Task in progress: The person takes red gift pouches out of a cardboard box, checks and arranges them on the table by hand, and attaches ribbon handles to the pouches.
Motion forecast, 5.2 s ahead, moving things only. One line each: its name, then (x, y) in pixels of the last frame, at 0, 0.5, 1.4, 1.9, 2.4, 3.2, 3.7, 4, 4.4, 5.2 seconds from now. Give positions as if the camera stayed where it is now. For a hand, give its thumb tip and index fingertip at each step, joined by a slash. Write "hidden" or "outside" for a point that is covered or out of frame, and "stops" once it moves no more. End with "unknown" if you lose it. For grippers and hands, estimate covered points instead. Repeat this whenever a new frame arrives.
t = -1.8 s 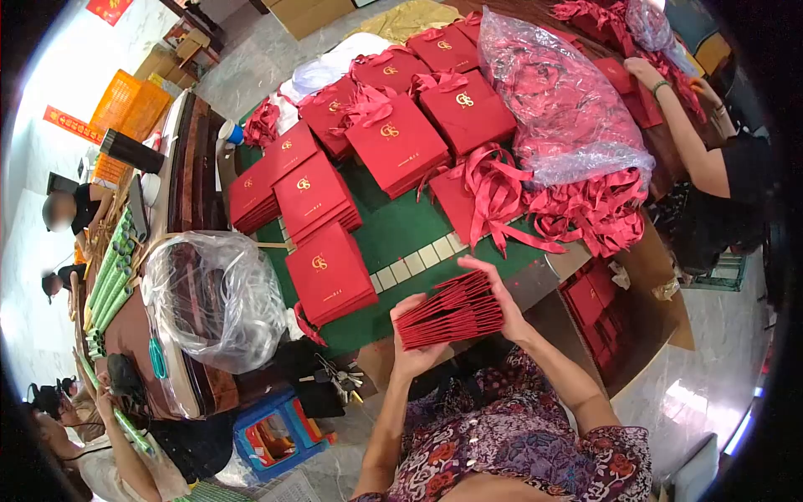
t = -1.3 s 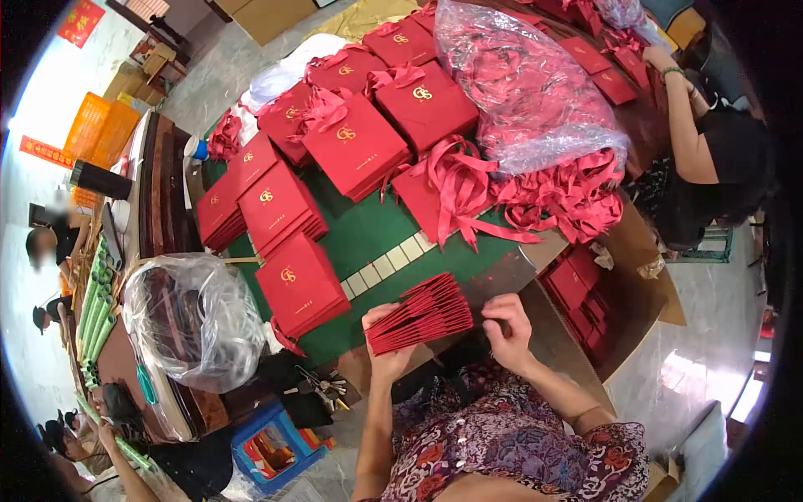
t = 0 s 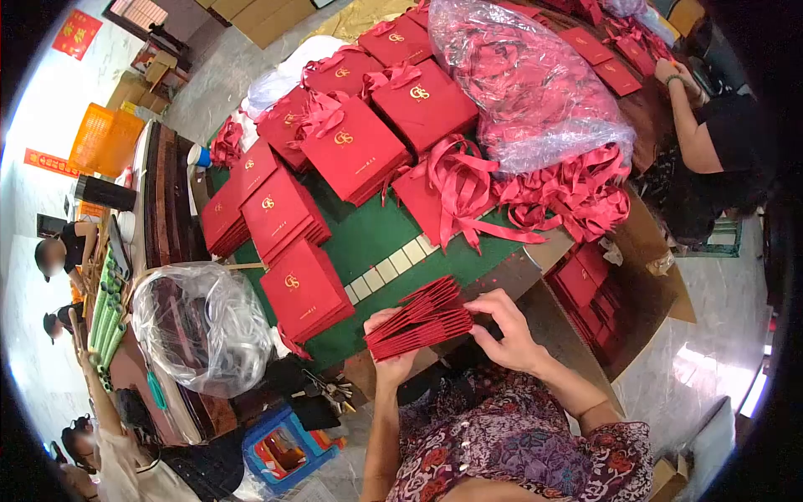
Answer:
stack of red gift pouches: (422, 320) (420, 320) (384, 243) (365, 247) stops
left hand: (425, 338)/(393, 318) (424, 337)/(393, 318) (341, 295)/(310, 272) (389, 318)/(371, 304) (374, 307)/(365, 291) (474, 299)/(470, 273) (481, 300)/(482, 282) stops
right hand: (473, 330)/(469, 307) (469, 331)/(468, 299) (411, 257)/(423, 241) (388, 258)/(404, 245) (416, 258)/(435, 235) (528, 264)/(533, 251) (582, 288)/(577, 303) (596, 277)/(580, 281) (593, 274)/(582, 282) (582, 281)/(575, 291)

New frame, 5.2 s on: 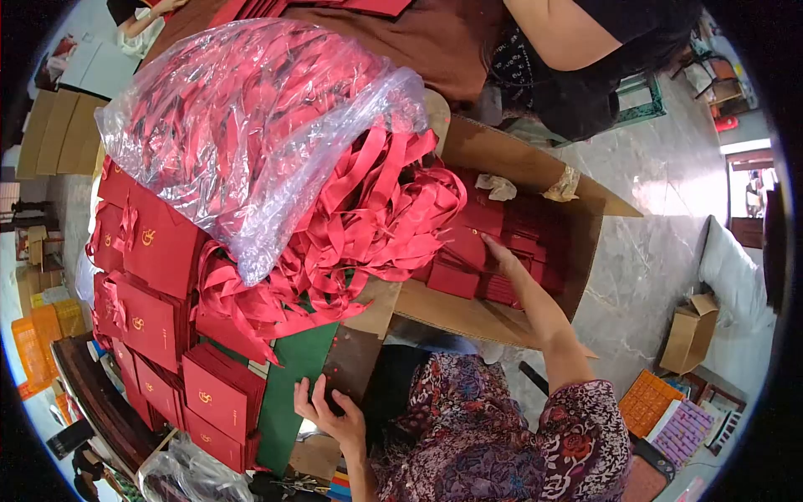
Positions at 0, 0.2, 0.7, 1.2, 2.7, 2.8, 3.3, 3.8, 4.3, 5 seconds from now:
right hand: (479, 234)/(480, 244) (492, 231)/(510, 237) (465, 196)/(485, 184) (551, 211)/(533, 220) (531, 228)/(528, 239) (532, 225)/(524, 232) (532, 226)/(529, 240) stops

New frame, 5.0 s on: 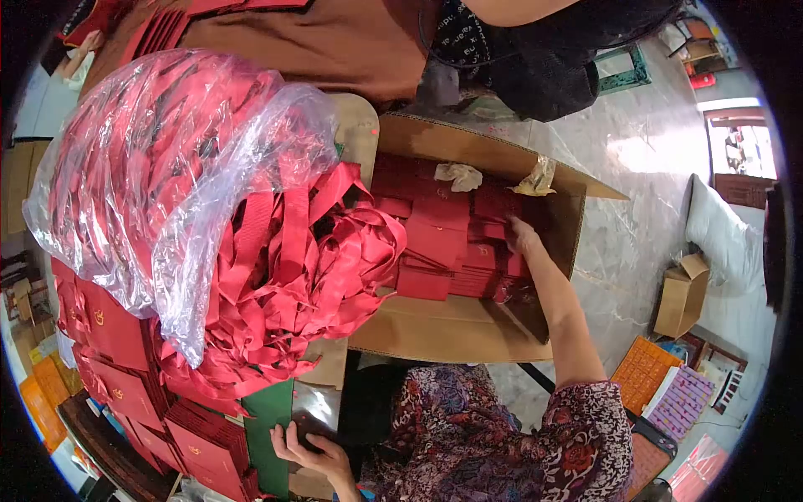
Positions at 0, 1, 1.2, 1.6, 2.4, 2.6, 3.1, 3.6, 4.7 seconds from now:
stack of red gift pouches: (494, 212) (494, 211) (494, 212) (494, 212) (494, 213) (496, 215) (511, 249) outside (299, 493)
left hand: (303, 436)/(289, 425) (303, 437)/(291, 425) (303, 437)/(291, 426) (304, 436)/(289, 425) (304, 437)/(290, 426) (304, 436)/(289, 426) (307, 441)/(291, 432) outside (321, 498)/(266, 498)
right hand: (506, 214)/(506, 221) (505, 212)/(506, 215) (501, 213)/(502, 219) (502, 212)/(503, 220) (506, 212)/(507, 217) (510, 217)/(508, 217) (531, 262)/(527, 253) outside/(378, 496) outside/(270, 490)

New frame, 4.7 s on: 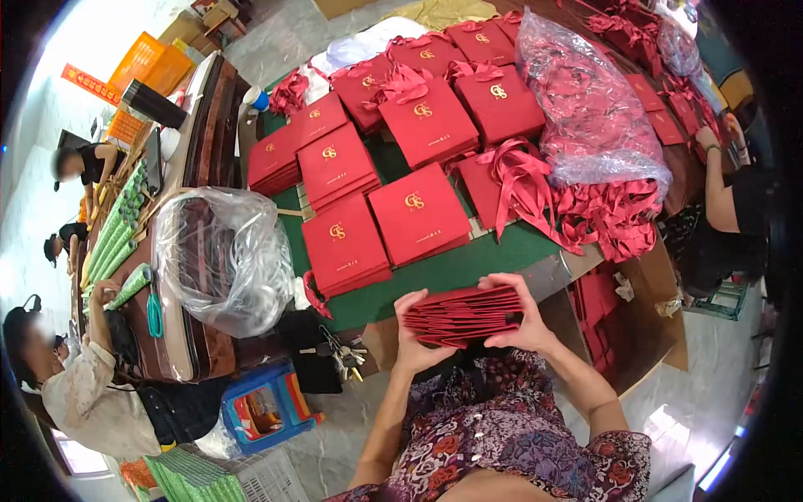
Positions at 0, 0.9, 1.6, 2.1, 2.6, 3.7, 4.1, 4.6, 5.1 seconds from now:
stack of red gift pouches: (464, 315) (471, 312) (469, 310) (485, 306) (471, 309) (463, 306) (458, 307) (434, 307) (445, 307)
left hand: (462, 340)/(418, 292) (467, 336)/(437, 290) (473, 326)/(427, 292) (480, 365)/(425, 310) (471, 339)/(445, 307) (453, 335)/(435, 309) (437, 327)/(422, 304) (428, 317)/(407, 300) (463, 301)/(448, 282)
right hand: (483, 347)/(491, 277) (481, 339)/(505, 278) (490, 328)/(499, 294) (487, 335)/(506, 333) (466, 360)/(477, 341) (481, 319)/(508, 273) (476, 321)/(487, 277) (550, 305)/(567, 284) (610, 349)/(611, 348)

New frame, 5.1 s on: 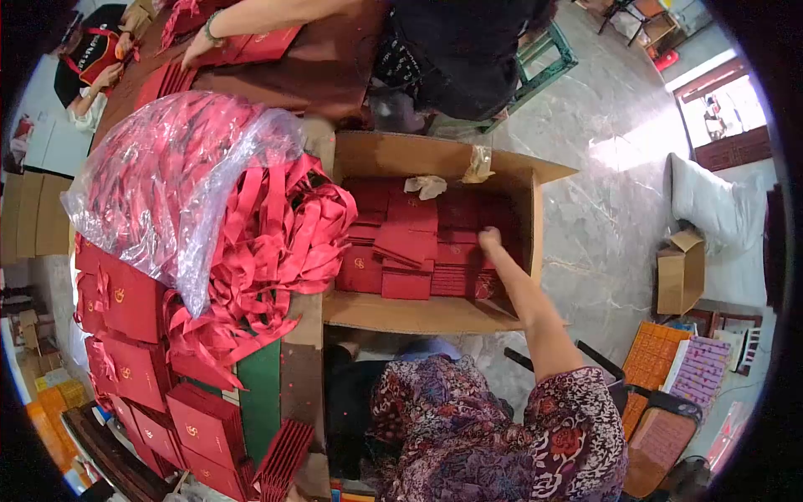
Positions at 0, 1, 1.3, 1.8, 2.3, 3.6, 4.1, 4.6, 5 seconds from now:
stack of red gift pouches: (282, 459) (283, 450) (283, 456) (286, 470) outside (295, 496) (292, 490) (294, 490) (286, 484)
small bunch of red gift pouches: hidden (497, 221) (497, 227) (449, 261) (289, 454) (285, 467) (287, 461) (277, 468) (269, 468)
left hand: (287, 441)/(265, 443) (296, 429)/(274, 427) (292, 444)/(271, 441) (297, 478)/(275, 483) outside (299, 500)/(244, 483) (299, 498)/(256, 483) (299, 492)/(268, 495) (300, 483)/(262, 486)
right hand: (481, 234)/(482, 230) (499, 199)/(494, 198) (505, 223)/(505, 223) (480, 299)/(468, 284) (308, 439)/(293, 438) (262, 469)/(263, 474) (271, 467)/(272, 469) (240, 481)/(245, 484) (268, 457)/(263, 453)

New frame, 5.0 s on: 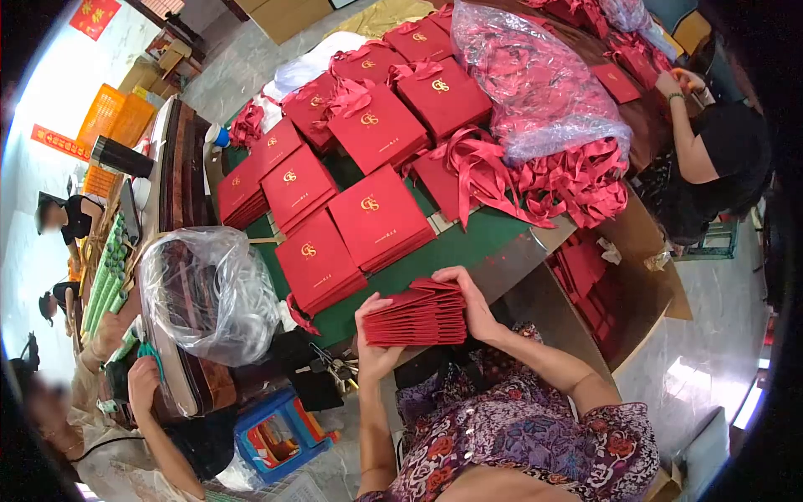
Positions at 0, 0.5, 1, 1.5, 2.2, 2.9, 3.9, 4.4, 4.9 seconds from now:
stack of red gift pouches: (415, 321) (424, 317) hidden hidden hidden (404, 317) (413, 331) stops
a few red gift pouches: hidden hidden (591, 260) (579, 267) (594, 271) (616, 290) (437, 295) hidden hidden
right hand: (460, 280)/(436, 279) (470, 278)/(458, 269) (595, 282)/(600, 285) (588, 277)/(589, 287) (608, 288)/(606, 285) (626, 308)/(623, 301) (452, 282)/(459, 290) (455, 378)/(430, 300) (431, 353)/(428, 310)

